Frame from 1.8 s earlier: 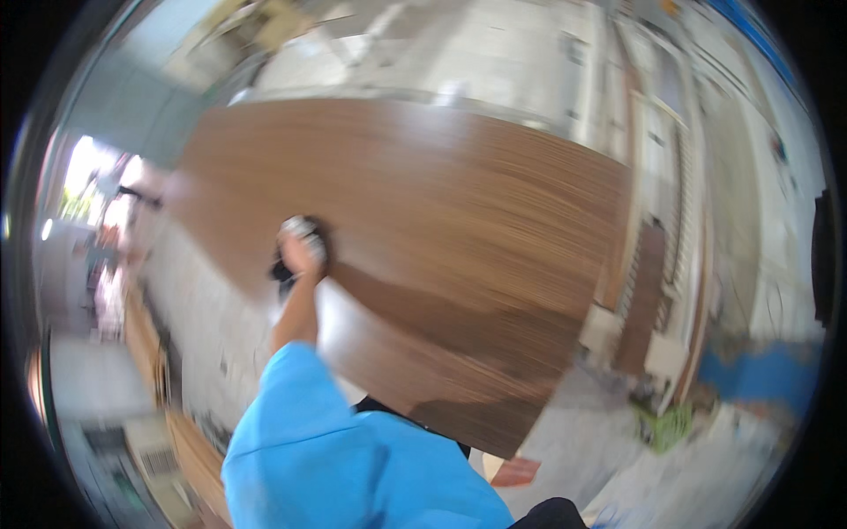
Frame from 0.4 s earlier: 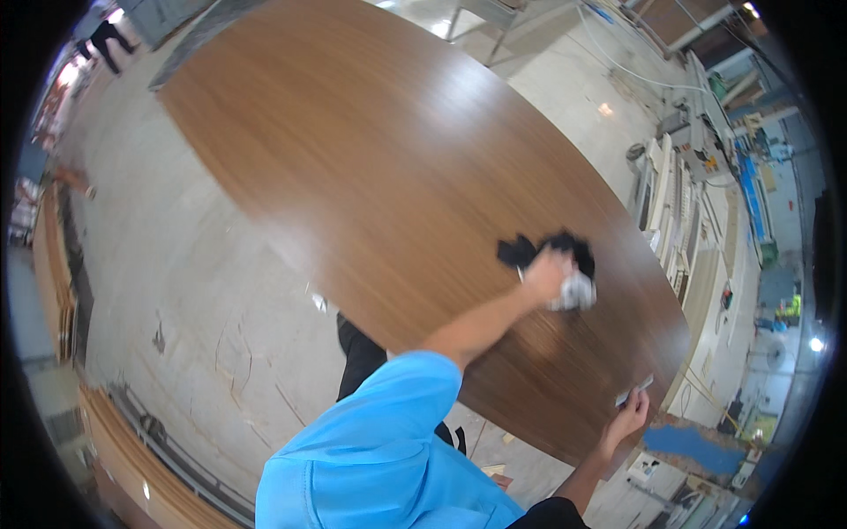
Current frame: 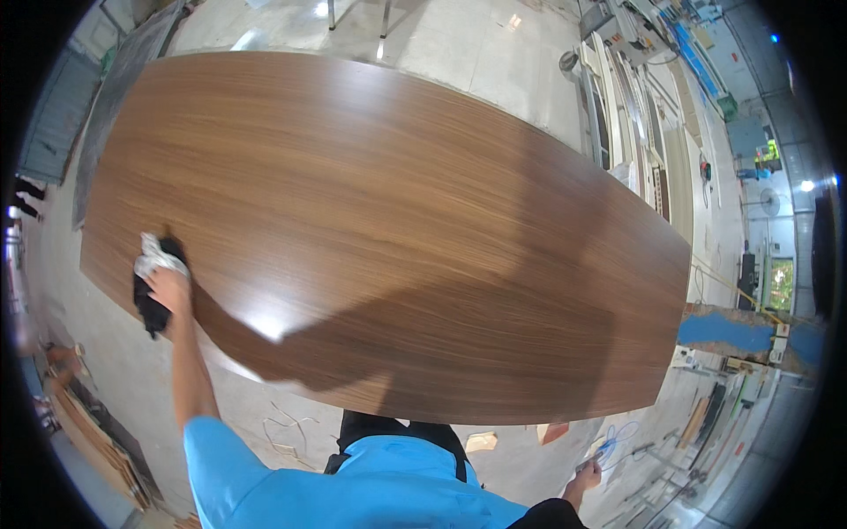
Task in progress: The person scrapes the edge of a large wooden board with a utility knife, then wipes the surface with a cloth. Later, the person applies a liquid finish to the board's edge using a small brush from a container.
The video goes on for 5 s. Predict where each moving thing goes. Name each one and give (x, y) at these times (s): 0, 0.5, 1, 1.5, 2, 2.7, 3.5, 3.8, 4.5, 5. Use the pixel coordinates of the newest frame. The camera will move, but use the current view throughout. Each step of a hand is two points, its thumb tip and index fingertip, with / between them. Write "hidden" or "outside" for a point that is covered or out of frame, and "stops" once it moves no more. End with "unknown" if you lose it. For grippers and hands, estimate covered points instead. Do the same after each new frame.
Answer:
white rag: (159, 258) (560, 154) (296, 255) (118, 216) (300, 214) (116, 262) (101, 253) (66, 278) (432, 403) (438, 242)
long black cloth: (152, 302) (526, 119) (240, 264) (100, 258) (265, 205) (111, 238) (132, 270) (88, 294) (465, 322) (501, 316)
utility knife blade: (593, 458) (615, 431) (628, 314) (476, 172) (412, 116) (372, 151) (306, 90) (412, 188) (544, 463) (494, 519)
left hand: (170, 256)/(157, 256) (534, 158)/(527, 148) (293, 285)/(275, 267) (122, 233)/(106, 233) (292, 237)/(292, 224) (133, 256)/(119, 250) (101, 268)/(107, 270) (67, 285)/(70, 277) (427, 408)/(429, 382) (424, 267)/(423, 248)
right hand: (591, 459)/(593, 459) (611, 429)/(610, 429) (622, 318)/(621, 315) (470, 156)/(478, 151) (407, 118)/(417, 116) (370, 153)/(380, 152) (298, 97)/(316, 92) (399, 172)/(423, 164) (559, 458)/(564, 451) (493, 522)/(494, 521)

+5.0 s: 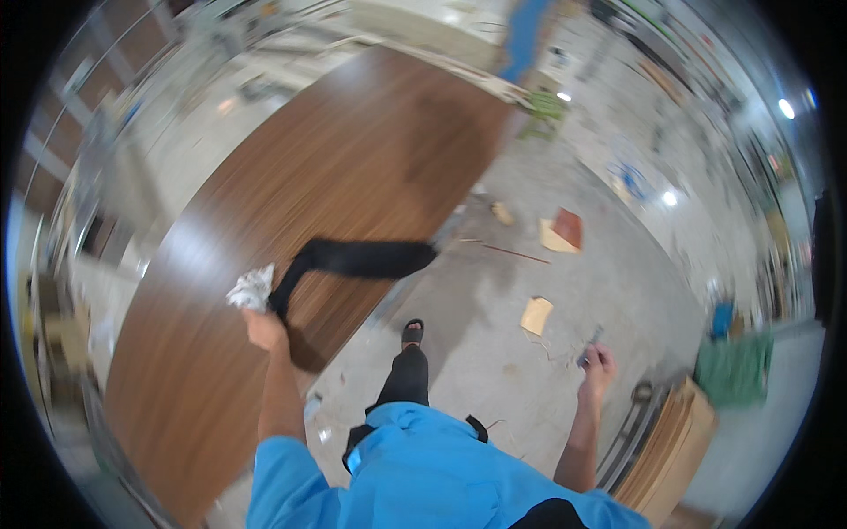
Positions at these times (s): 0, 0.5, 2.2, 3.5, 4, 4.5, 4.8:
white rag: (251, 290) (372, 136) hidden hidden hidden hidden hidden
long black cloth: (344, 259) (443, 199) hidden hidden hidden hidden hidden
utility knife blade: (590, 346) (616, 358) (655, 186) (562, 79) (560, 70) (587, 72) (594, 72)
left hand: (265, 307)/(252, 302) (359, 157)/(347, 149) unknown
right hand: (592, 349)/(594, 346) (613, 363)/(611, 364) (653, 195)/(652, 195) (563, 84)/(562, 85) (560, 77)/(557, 77) (592, 82)/(590, 83) (598, 82)/(595, 82)

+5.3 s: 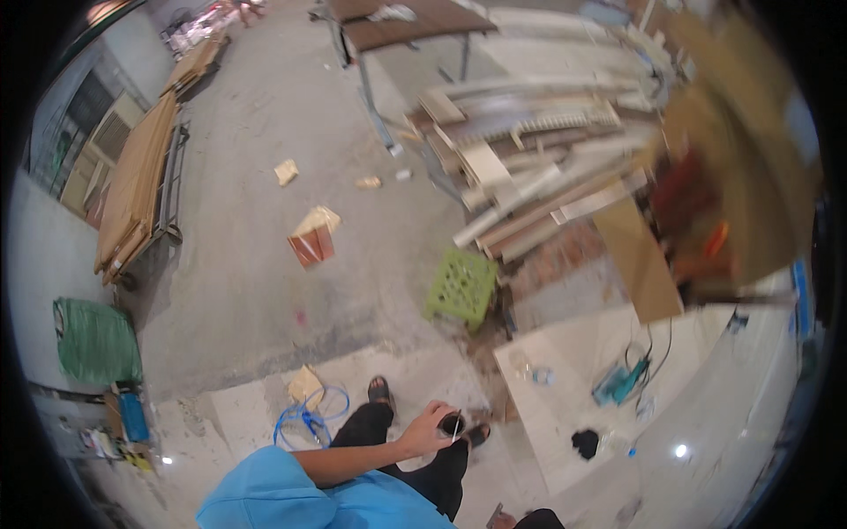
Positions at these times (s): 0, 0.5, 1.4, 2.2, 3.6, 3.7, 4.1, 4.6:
long black cloth: (355, 19) (355, 19) (355, 19) (370, 26) (374, 1) stops
utility knife blade: (495, 516) (438, 370) (348, 97) (377, 3) stops
small jar of dark finish: (451, 425) (289, 252) (225, 127) (254, 53) (299, 15) (302, 14) (310, 17) (307, 29)
small brush: (457, 427) (274, 239) (219, 107) (257, 38) (293, 2) (297, 2) outside (295, 9)
left hand: (454, 439)/(456, 409) (308, 264)/(288, 244) (236, 132)/(224, 136) (260, 60)/(250, 62) (303, 19)/(301, 14) (305, 19)/(305, 14) (310, 25)/(315, 16) (305, 40)/(314, 28)
right hand: (493, 499)/(495, 496) (448, 309)/(447, 307) (342, 97)/(345, 97) (366, 29)/(368, 27) (299, 14)/(306, 13) (303, 14)/(309, 13) (310, 14)/(312, 11) (305, 32)/(307, 31)

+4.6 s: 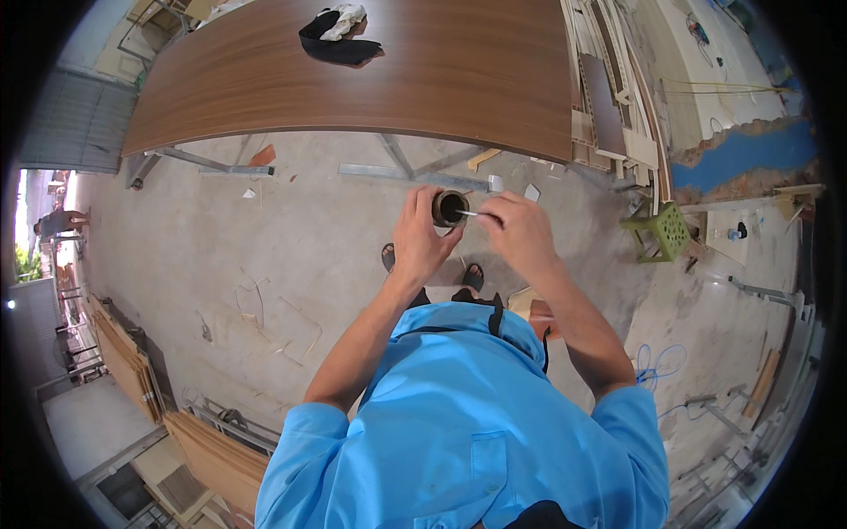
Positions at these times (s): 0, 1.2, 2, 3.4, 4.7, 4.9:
long black cloth: (331, 48) (331, 48) (351, 53) (438, 107) (408, 178) (360, 199)
small jar of dark finish: (450, 209) (453, 214) (313, 235) (323, 247) (411, 226) (411, 231)
small brush: (468, 213) (468, 226) (322, 233) (332, 244) (424, 232) (425, 238)
left hand: (457, 226)/(439, 191) (461, 233)/(447, 195) (329, 241)/(304, 225) (340, 254)/(317, 231) (418, 251)/(391, 169) (415, 257)/(392, 175)
right hand: (482, 220)/(482, 213) (476, 232)/(481, 222) (406, 78)/(408, 71) (424, 122)/(425, 114) (423, 187)/(424, 180) (406, 182)/(405, 178)

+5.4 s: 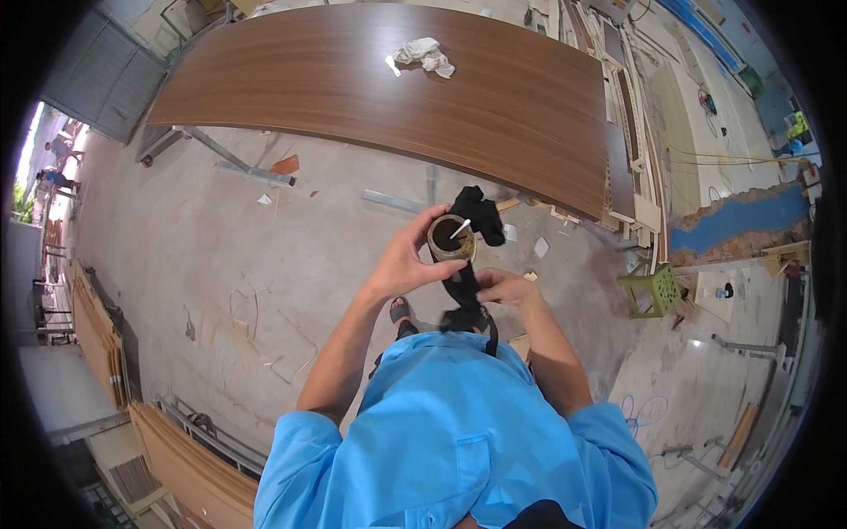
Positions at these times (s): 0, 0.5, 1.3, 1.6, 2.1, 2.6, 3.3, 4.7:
long black cloth: (476, 222) (461, 194) (422, 204) (400, 204) (391, 207) (390, 210) (391, 204) (398, 204)
small jar of dark finish: (451, 237) (455, 243) (459, 220) (428, 212) (427, 221) (425, 224) (429, 220) (434, 220)
small brush: (461, 229) (467, 238) (468, 213) (437, 202) (433, 219) (434, 224) (435, 225) (448, 219)
left hand: (460, 269)/(452, 206) (463, 270)/(462, 214) (465, 247)/(452, 200) (444, 236)/(424, 198) (440, 240)/(426, 203) (439, 242)/(424, 207) (440, 238)/(424, 201) (445, 239)/(432, 203)
right hand: (473, 280)/(459, 277) (476, 195)/(467, 183) (458, 179)/(456, 181) (475, 181)/(468, 165) (452, 216)/(444, 207) (463, 229)/(453, 221) (464, 230)/(455, 223) (479, 229)/(467, 219)

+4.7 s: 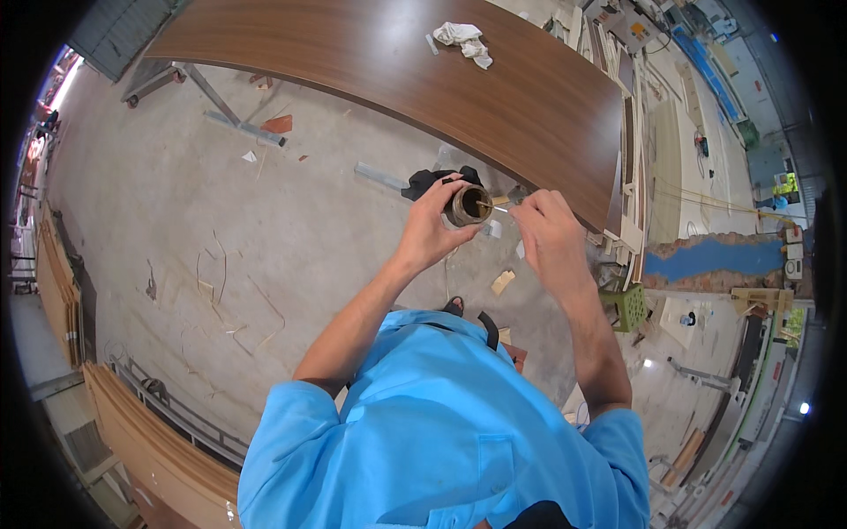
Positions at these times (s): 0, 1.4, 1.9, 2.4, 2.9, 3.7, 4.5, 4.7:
long black cloth: (434, 181) (477, 245) (477, 249) (476, 249) (468, 251) (447, 243) (419, 234) (412, 231)
small jar of dark finish: (470, 205) (462, 260) (462, 264) (461, 264) (451, 266) (430, 260) (401, 254) (394, 251)
small brush: (494, 208) (581, 244) (584, 237) (569, 227) (568, 229) (533, 203) (503, 189) (517, 205)
left hand: (477, 227)/(472, 188) (463, 280)/(467, 249) (463, 284)/(470, 253) (461, 284)/(469, 253) (451, 287)/(460, 255) (431, 280)/(436, 248) (405, 274)/(409, 239) (399, 271)/(400, 236)
right hand: (522, 223)/(515, 211) (573, 253)/(574, 251) (579, 244)/(581, 242) (571, 240)/(573, 237) (568, 236)/(570, 234) (539, 218)/(542, 214) (503, 199)/(505, 195) (518, 206)/(521, 202)

